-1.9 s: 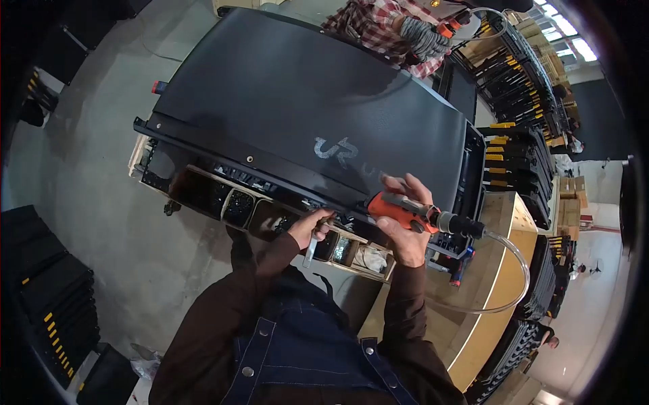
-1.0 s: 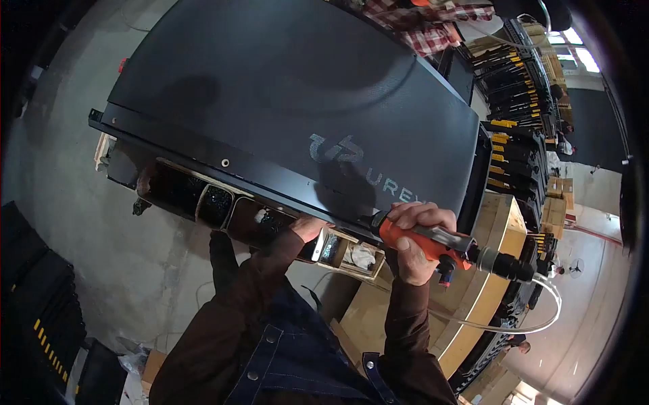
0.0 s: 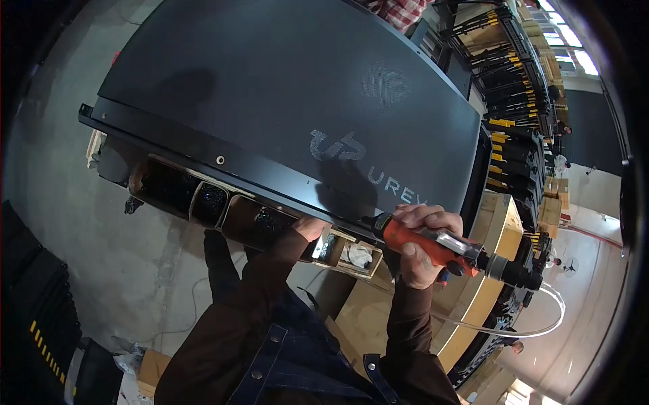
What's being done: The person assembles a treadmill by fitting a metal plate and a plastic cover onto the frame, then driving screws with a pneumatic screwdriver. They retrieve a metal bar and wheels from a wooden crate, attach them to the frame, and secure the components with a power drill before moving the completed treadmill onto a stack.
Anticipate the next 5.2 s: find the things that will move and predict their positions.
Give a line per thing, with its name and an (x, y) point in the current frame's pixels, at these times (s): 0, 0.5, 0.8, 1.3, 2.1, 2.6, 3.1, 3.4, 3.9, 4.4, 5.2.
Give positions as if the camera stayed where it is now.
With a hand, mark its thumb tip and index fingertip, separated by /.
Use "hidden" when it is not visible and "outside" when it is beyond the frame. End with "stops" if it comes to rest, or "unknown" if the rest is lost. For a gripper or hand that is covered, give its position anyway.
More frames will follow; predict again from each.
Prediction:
orange pneumatic screwdriver: (432, 244) (431, 248) (429, 251) (428, 252) (423, 252) (396, 268) (416, 292) (396, 310) (379, 315) (413, 317) (448, 310)
flat metal wrench: (324, 238) (326, 244) (331, 243) (334, 245) (175, 180) (166, 195) stops
handful of small screws: hidden hidden hidden hidden hidden hidden hidden (258, 218) (259, 231) (308, 284) (401, 287)
left hand: (333, 199)/(341, 197) (334, 202)/(344, 198) (338, 206)/(343, 201) (342, 208)/(345, 205) (163, 191)/(159, 180) (268, 229)/(259, 212) (271, 241)/(268, 227) (262, 228)/(265, 223) (266, 230)/(266, 229) (314, 283)/(320, 277) (406, 290)/(405, 283)
right hand: (403, 243)/(433, 222) (396, 247)/(425, 224) (395, 249)/(426, 226) (391, 254)/(423, 219) (402, 238)/(423, 214) (367, 262)/(398, 239) (421, 285)/(433, 269) (403, 303)/(414, 291) (384, 308)/(397, 293) (429, 313)/(433, 297) (460, 305)/(458, 298)

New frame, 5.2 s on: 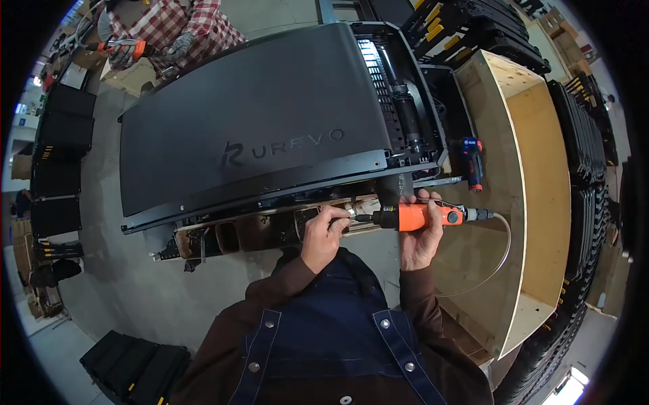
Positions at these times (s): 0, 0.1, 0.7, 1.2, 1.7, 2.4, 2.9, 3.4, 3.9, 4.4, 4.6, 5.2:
orange pneumatic screwdriver: (423, 217) (430, 215) (438, 170) (410, 151) (402, 150) (428, 149) (370, 178) (259, 195) (145, 214) (140, 216) (140, 214) (129, 209)
handful of small screws: (340, 219) (346, 219) (382, 182) (372, 211) (350, 213) (315, 213) (287, 216) (209, 227) (191, 223) (193, 239) (178, 240) (167, 250)
left hand: (347, 219)/(346, 213) (351, 215)/(353, 212) (376, 160)/(387, 168) (368, 201)/(379, 199) (347, 200)/(352, 206) (311, 210)/(319, 212) (278, 210)/(289, 207) (209, 222)/(211, 217) (183, 209)/(187, 212) (187, 232)/(194, 230) (173, 234)/(181, 232) (160, 248)/(166, 242)
right hand: (434, 203)/(433, 196) (440, 203)/(441, 193) (415, 164)/(433, 143) (382, 158)/(389, 139) (376, 160)/(381, 130) (414, 138)/(427, 122) (382, 164)/(377, 146) (253, 179)/(256, 169) (142, 217)/(139, 198) (141, 221)/(136, 207) (141, 221)/(135, 206) (123, 205)/(121, 186)

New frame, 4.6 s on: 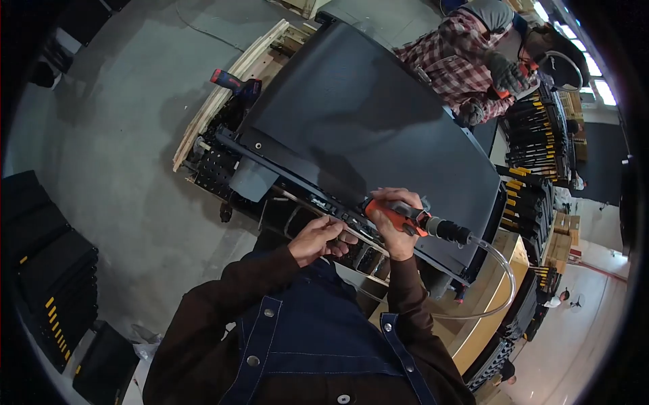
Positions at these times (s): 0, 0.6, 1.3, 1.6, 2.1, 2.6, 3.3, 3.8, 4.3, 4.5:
orange pneumatic screwdriver: (398, 217) (432, 227) (355, 182) (293, 136) (244, 118) (242, 95) (348, 181) (426, 279) (407, 316) (408, 324)
handful of small screws: (337, 233) (328, 238) (272, 188) (260, 162) (248, 188) (241, 185) (256, 190) (312, 235) hidden hidden
left hand: (339, 223)/(347, 228) (323, 231)/(332, 229) (269, 178)/(278, 179) (252, 143)/(264, 146) (240, 175)/(250, 176) (235, 177)/(243, 178) (253, 180)/(270, 186) (313, 226)/(317, 230) (329, 230)/(328, 229) (320, 229)/(323, 228)
right hand: (372, 211)/(388, 195) (435, 221)/(444, 200) (357, 166)/(364, 154) (274, 129)/(298, 105) (219, 127)/(226, 108) (215, 109)/(229, 84) (341, 170)/(358, 154) (410, 279)/(424, 265) (397, 316)/(404, 313) (402, 322)/(404, 321)

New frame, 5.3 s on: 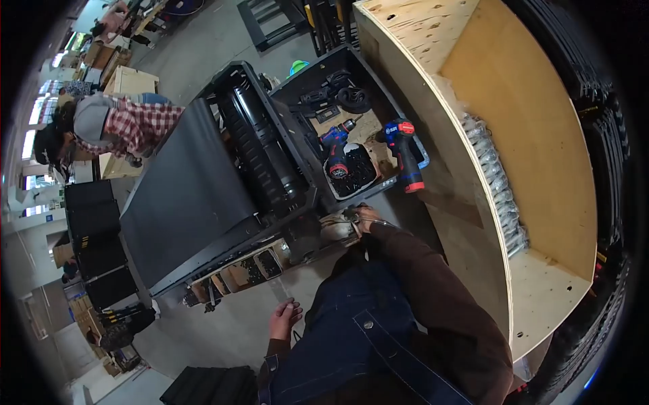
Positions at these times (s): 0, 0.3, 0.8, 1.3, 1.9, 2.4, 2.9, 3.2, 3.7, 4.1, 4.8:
orange pneumatic screwdriver: (350, 218) (360, 219) hidden hidden hidden hidden hidden hidden hidden (312, 230) hidden
metal roller with black pulley: hidden hidden hidden (510, 256) (497, 251) (496, 244) (550, 182) (554, 179) (403, 255) (362, 257) (322, 208)
bubble wrap sleeve: hidden hidden hidden hidden (472, 265) (473, 252) (554, 134) (611, 163) (418, 249) (449, 84) hidden
left hand: (289, 304)/(292, 299) (351, 262)/(355, 249) (525, 267)/(530, 260) (524, 267)/(527, 258) (510, 271)/(510, 262) (515, 265)/(518, 257) (544, 248)/(542, 234) (579, 239)/(566, 195) (409, 283)/(397, 262) (352, 283)/(363, 241) (321, 207)/(320, 193)
right hand: (354, 221)/(351, 214) (362, 233)/(368, 225) (544, 262)/(541, 253) (493, 265)/(492, 266) (480, 253)/(480, 252) (490, 253)/(487, 248) (565, 188)/(556, 181) (567, 223)/(565, 192) (445, 220)/(443, 217) (449, 49)/(449, 46) (342, 72)/(341, 70)

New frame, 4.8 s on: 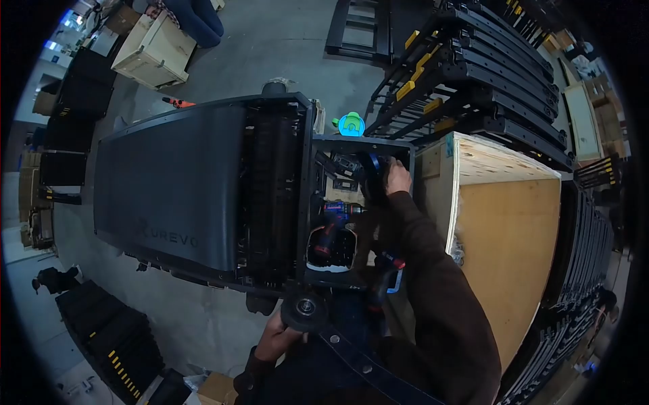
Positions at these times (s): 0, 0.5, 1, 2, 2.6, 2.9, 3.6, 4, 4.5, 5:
metal roller with black pulley: (300, 313) (315, 318) (301, 311) (252, 305) (209, 135) (233, 85) (223, 195) (227, 189) (241, 188) (252, 184)
black rubber drive belt: (375, 172) (382, 187) (300, 318) (238, 326) (283, 89) (297, 55) hidden hidden hidden hidden
left hand: (304, 329)/(307, 307) (315, 335)/(318, 308) (294, 340)/(294, 300) (212, 326)/(232, 295) (216, 127)/(210, 121) (212, 114)/(207, 107) (196, 282)/(196, 278) (220, 288)/(218, 286) (231, 292)/(229, 291) (236, 292)/(234, 292)
right hand: (388, 169)/(389, 165) (389, 165)/(390, 165) (302, 309)/(309, 314) (255, 334)/(264, 315) (260, 88)/(278, 90) (277, 48)/(291, 60) (174, 109)/(209, 108) (203, 96)/(232, 93) (232, 87)/(254, 95) (246, 89)/(263, 98)

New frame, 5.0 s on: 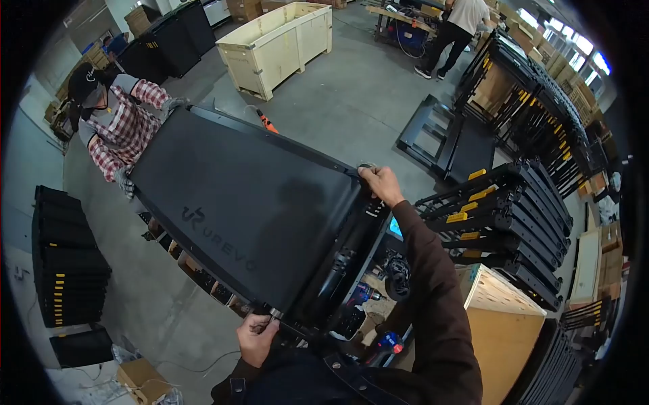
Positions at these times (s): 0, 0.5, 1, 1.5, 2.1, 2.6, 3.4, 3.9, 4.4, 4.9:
long black bolt: hidden hidden hidden hidden hidden (314, 343) (300, 316) (302, 312) (304, 316) (293, 321)
left hand: (274, 322)/(270, 321) (282, 315)/(276, 314) (279, 314)/(271, 311) (280, 312)/(273, 309) (280, 316)/(272, 314) (260, 312)/(265, 307) (230, 317)/(228, 317) (246, 305)/(244, 302) (256, 310)/(255, 306) (253, 306)/(255, 305)
right hand: (361, 170)/(367, 183) (368, 167)/(371, 177) (403, 234)/(398, 231) (342, 323)/(348, 322) (340, 326)/(345, 324) (321, 348)/(323, 345) (308, 322)/(309, 318) (307, 315)/(309, 313) (310, 319)/(312, 317) (294, 326)/(297, 323)

